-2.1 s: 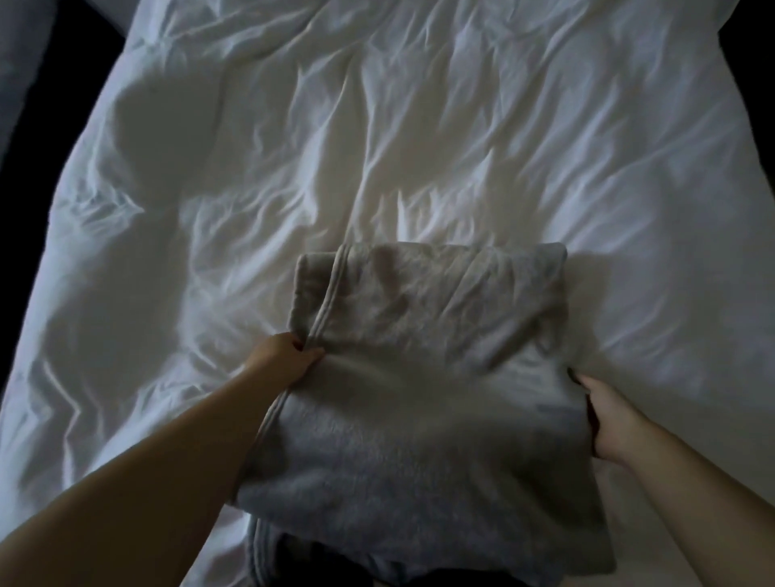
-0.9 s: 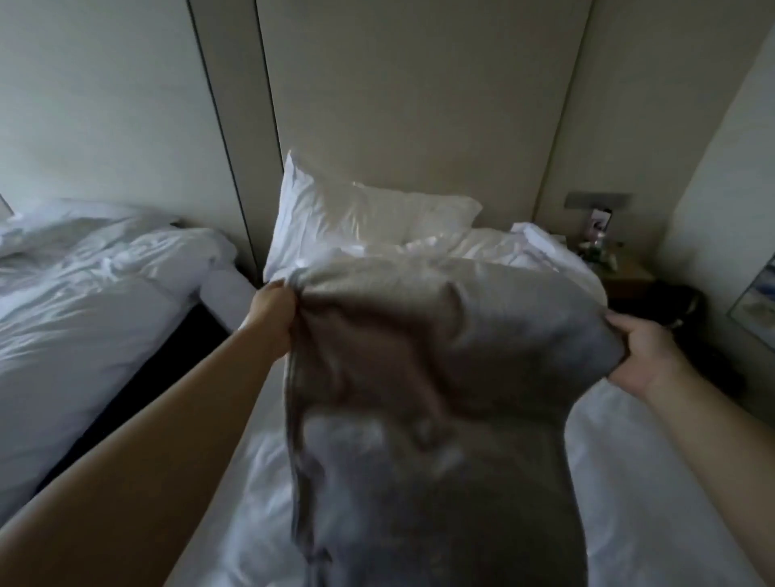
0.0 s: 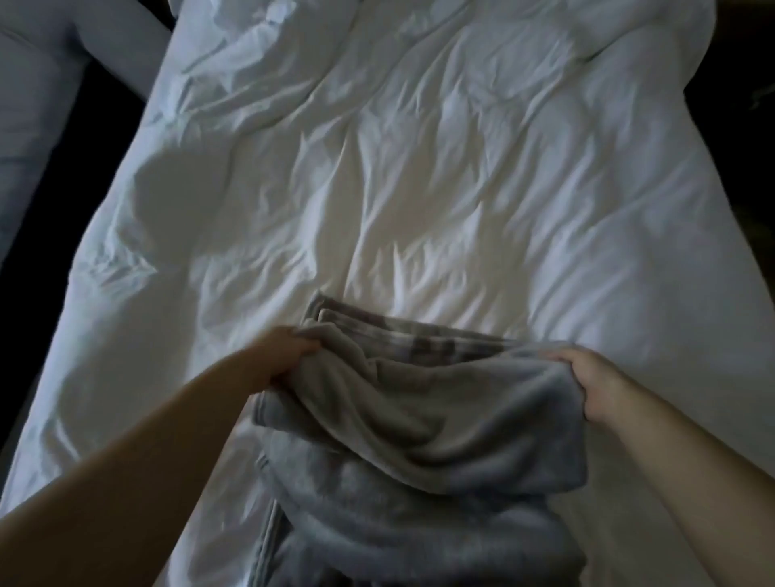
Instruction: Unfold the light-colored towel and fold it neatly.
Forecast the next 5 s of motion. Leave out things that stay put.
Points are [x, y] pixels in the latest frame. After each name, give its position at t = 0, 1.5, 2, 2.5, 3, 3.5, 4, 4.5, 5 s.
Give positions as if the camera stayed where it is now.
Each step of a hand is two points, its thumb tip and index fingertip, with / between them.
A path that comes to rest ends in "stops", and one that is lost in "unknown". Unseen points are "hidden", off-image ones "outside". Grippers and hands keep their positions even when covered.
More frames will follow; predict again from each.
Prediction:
light gray towel: [424, 448] [430, 293] [432, 294] [424, 301] [425, 305] [422, 329] [443, 415] outside outside
left hand: [323, 341]/[318, 343] [317, 292]/[315, 323] [277, 170]/[287, 186] [318, 392]/[316, 414] [267, 187]/[275, 211] [307, 441]/[295, 448] outside outside outside
right hand: [537, 359]/[528, 367] [519, 326]/[497, 345] [579, 204]/[560, 215] [526, 413]/[507, 429] [590, 228]/[565, 231] [519, 441]/[508, 451] outside outside outside

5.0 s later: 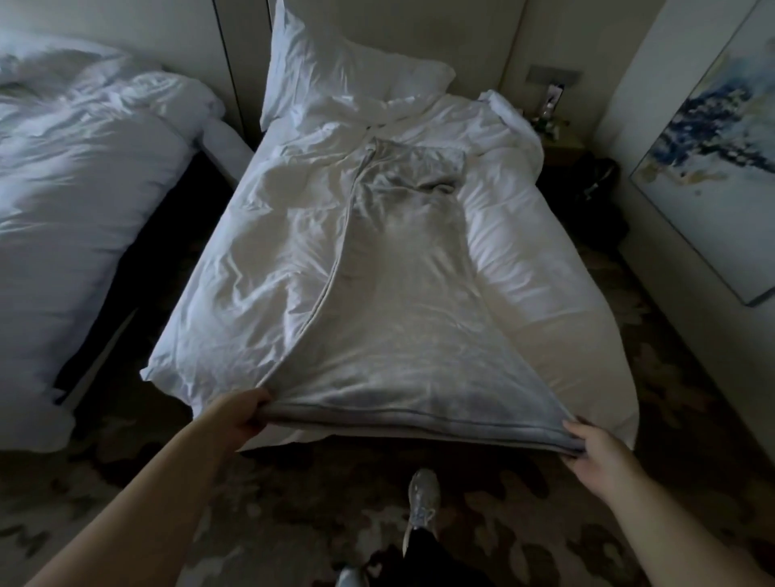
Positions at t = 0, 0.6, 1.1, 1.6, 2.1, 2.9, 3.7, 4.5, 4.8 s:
light gray towel: [409, 297] [414, 326] [424, 329] [422, 274] [421, 238] [406, 278] [426, 277] [421, 264] [420, 248]
left hand: [269, 403]/[269, 401] [264, 408]/[264, 418] [267, 414]/[284, 413] unknown
right hand: [557, 425]/[556, 415] [571, 461]/[573, 449] [573, 466]/[560, 448] unknown

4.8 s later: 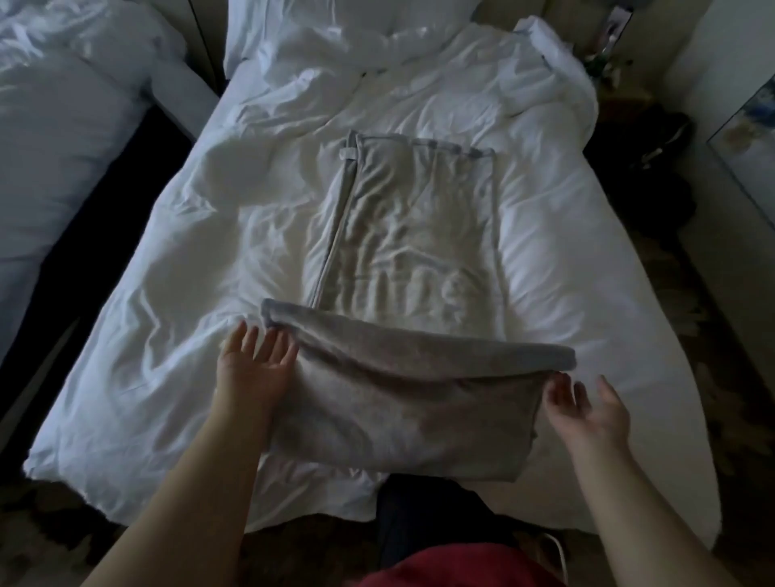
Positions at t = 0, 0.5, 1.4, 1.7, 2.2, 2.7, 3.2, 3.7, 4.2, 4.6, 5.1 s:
light gray towel: [412, 324] [407, 320] [409, 327] [409, 326] [410, 335] [410, 335] [408, 336] [416, 311] [402, 474] [385, 563] [410, 390]
left hand: [259, 327]/[270, 320] [313, 364]/[304, 355] [308, 330]/[305, 328] [333, 320]/[328, 306] [358, 347]/[342, 326] [312, 406]/[291, 385] [298, 421]/[304, 440] [295, 354]/[304, 352] [216, 535]/[249, 513] outside [321, 409]/[313, 390]
right hand: [586, 375]/[571, 375] [488, 365]/[483, 366] [530, 348]/[530, 356] [484, 324]/[498, 318] [469, 367]/[477, 352] [448, 415]/[454, 388] [503, 440]/[497, 455] [544, 376]/[543, 369] outside/[569, 549] outside [508, 415]/[499, 412]

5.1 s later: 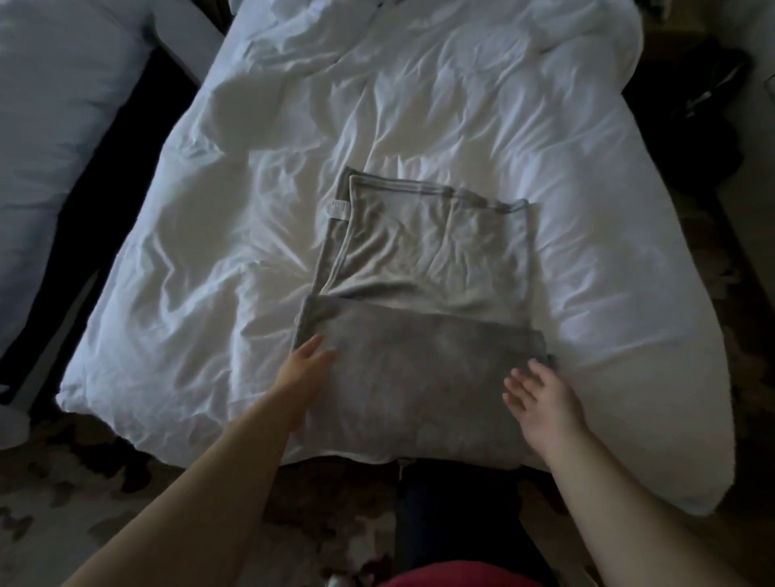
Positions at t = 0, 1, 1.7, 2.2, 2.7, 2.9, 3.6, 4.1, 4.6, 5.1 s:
light gray towel: [424, 333] [423, 324] [419, 352] [400, 445] [405, 423] [419, 364] [428, 320] [420, 323] [431, 258] [415, 266]
left hand: [334, 349]/[325, 331] [293, 407]/[271, 416] [283, 364]/[300, 371] [229, 459]/[256, 450] [242, 433]/[266, 432] [254, 340]/[276, 340] [343, 309]/[318, 306] [337, 280]/[328, 293] [321, 211]/[315, 212] [317, 210]/[308, 230]
right hand: [525, 360]/[515, 357] [513, 449]/[522, 460] [571, 437]/[552, 423] [577, 550]/[583, 523] [587, 511]/[564, 489] [600, 411]/[583, 397] [511, 311]/[520, 333] [505, 309]/[503, 329] [534, 231]/[526, 234] [519, 230]/[519, 250]

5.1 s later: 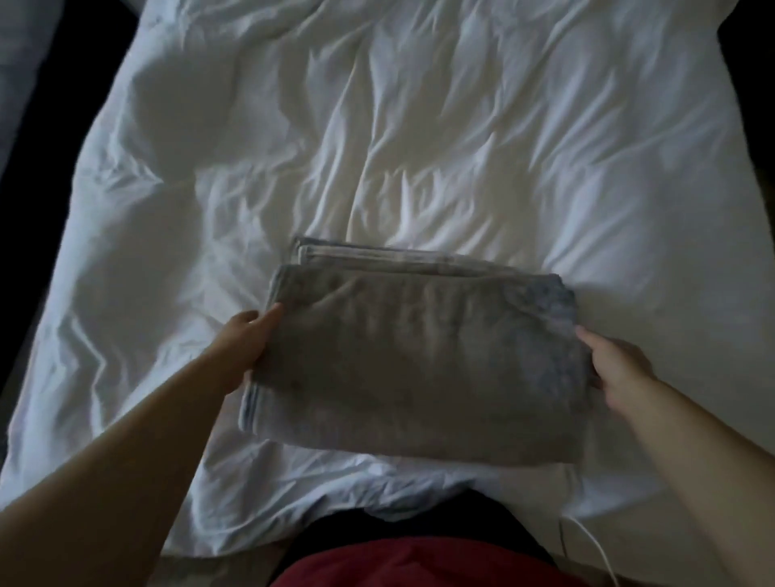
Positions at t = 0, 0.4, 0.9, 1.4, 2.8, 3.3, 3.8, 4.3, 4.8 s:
light gray towel: [421, 357] [418, 336] stops
left hand: [284, 301]/[277, 316] [367, 316]/[352, 286] [356, 294]/[335, 263] [341, 302]/[329, 272] [415, 317]/[403, 288] [415, 316]/[404, 282] [326, 359]/[323, 330] [333, 367]/[329, 334] [331, 360]/[325, 331]
right hand: [569, 325]/[565, 343] [405, 331]/[413, 296] [435, 310]/[456, 280] [468, 313]/[482, 286] [493, 315]/[507, 293] [496, 317]/[508, 288] [327, 344]/[334, 312] [377, 363]/[384, 332] [489, 405]/[497, 376]

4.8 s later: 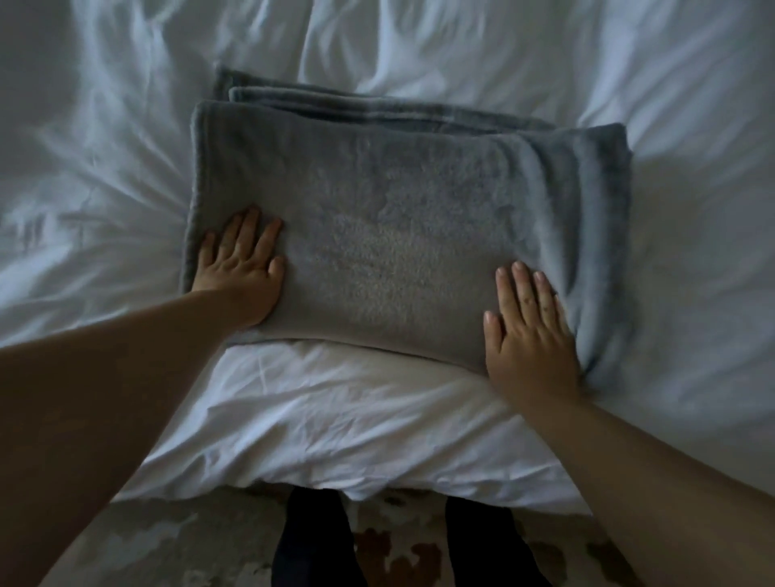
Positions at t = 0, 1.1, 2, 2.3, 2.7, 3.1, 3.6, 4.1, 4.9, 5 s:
light gray towel: [412, 230] [419, 236] [445, 218] [440, 219] [409, 211] [252, 201] [246, 206] [281, 208] [257, 204] [271, 209]
left hand: [277, 253]/[271, 215] [471, 209]/[439, 174] [503, 279]/[469, 255] [467, 242]/[457, 228] [453, 274]/[453, 260] [195, 246]/[220, 245] [227, 259]/[208, 214] [272, 257]/[274, 240] [205, 197]/[188, 161] [240, 200]/[205, 175]
right hand: [494, 311]/[507, 273] [610, 158]/[616, 171] [591, 207]/[562, 238] [597, 214]/[577, 228] [553, 155]/[532, 182] [224, 172]/[235, 184] [284, 218]/[276, 203] [336, 112]/[345, 44] [238, 128]/[199, 51] [233, 162]/[191, 125]

